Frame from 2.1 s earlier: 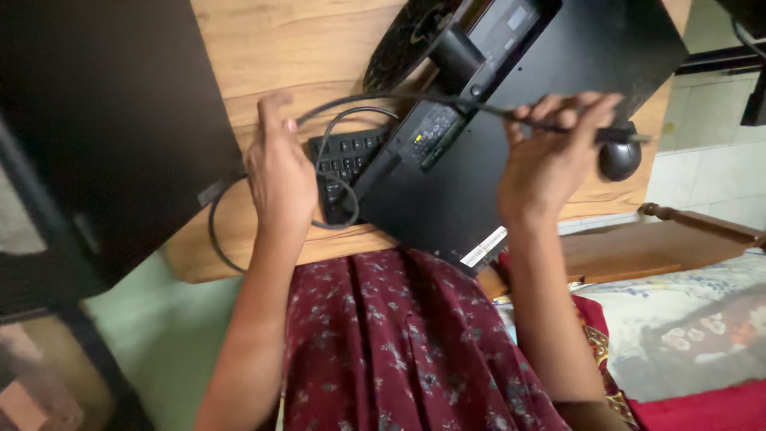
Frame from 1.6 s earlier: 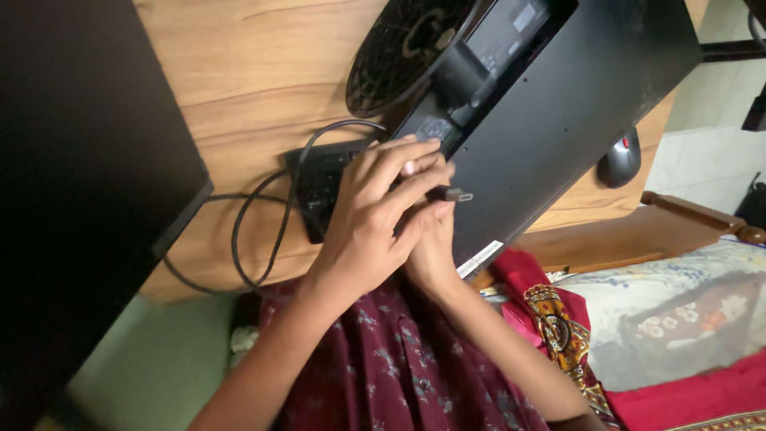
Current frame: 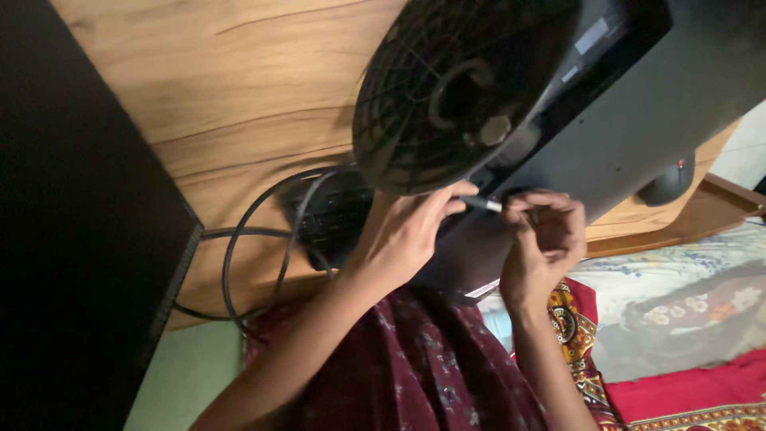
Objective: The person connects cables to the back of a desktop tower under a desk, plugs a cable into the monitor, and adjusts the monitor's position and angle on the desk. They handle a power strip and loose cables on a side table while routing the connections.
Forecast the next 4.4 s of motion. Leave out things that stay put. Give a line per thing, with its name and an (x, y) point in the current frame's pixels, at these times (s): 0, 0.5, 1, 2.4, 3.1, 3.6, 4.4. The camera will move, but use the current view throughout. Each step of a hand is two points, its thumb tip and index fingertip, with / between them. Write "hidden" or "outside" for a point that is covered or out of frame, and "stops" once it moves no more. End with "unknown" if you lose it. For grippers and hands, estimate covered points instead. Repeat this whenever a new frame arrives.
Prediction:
thick black display cable: (239, 225) (273, 219) (276, 227) (271, 226) (277, 225) (272, 227) (270, 233)
left hand: (450, 200)/(466, 183) (452, 222)/(472, 216) (447, 217)/(453, 204) (457, 207)/(452, 179) (463, 222)/(470, 209) (469, 221)/(464, 198) (453, 195)/(461, 167)
right hand: (516, 207)/(534, 200) (507, 213)/(531, 202) (510, 212)/(533, 200) (536, 221)/(547, 212) (513, 219)/(509, 201) (498, 224)/(503, 207) (570, 214)/(542, 197)

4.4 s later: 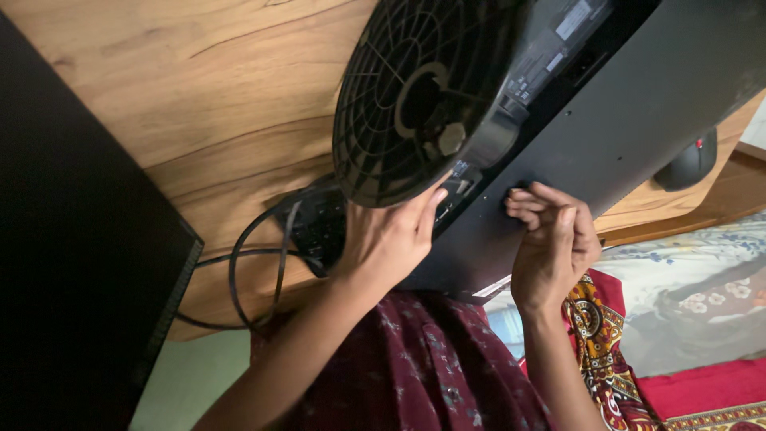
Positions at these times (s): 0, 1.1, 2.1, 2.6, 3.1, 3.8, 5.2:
black monitor with round stand: (563, 126) (556, 141) (560, 135) (580, 168) (575, 158) (556, 157) (553, 213)
thick black display cable: (237, 248) (232, 261) (232, 251) (246, 246) (290, 253) (275, 259) outside
left hand: (440, 192)/(447, 163) (445, 200)/(466, 180) (442, 196)/(454, 181) (436, 198)/(452, 180) (432, 227)/(449, 216) (430, 138)/(436, 138) (418, 288)/(473, 288)
right hand: (571, 208)/(541, 189) (483, 219)/(615, 153) (641, 208)/(598, 207) (610, 203)/(587, 187) (575, 227)/(579, 216) (533, 222)/(544, 208) (533, 229)/(519, 221)

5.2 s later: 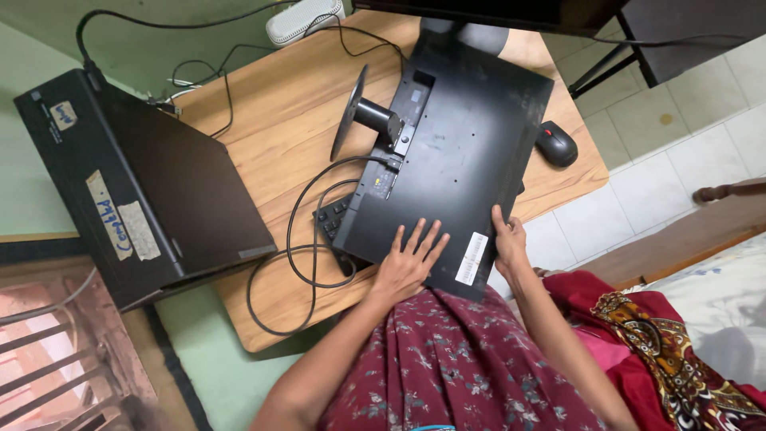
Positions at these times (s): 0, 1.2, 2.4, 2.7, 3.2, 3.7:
black monitor with round stand: (449, 162) (408, 147) (298, 130) (277, 119) (250, 115) (232, 112)
left hand: (428, 270)/(445, 234) (371, 283)/(352, 226) (276, 237)/(242, 218) (260, 223)/(235, 205) (265, 216)/(257, 214) (262, 215)/(253, 216)
right hand: (497, 209)/(495, 216) (434, 200)/(444, 192) (288, 154)/(305, 125) (251, 130)/(274, 106) (202, 102)/(234, 103) (204, 65)/outside

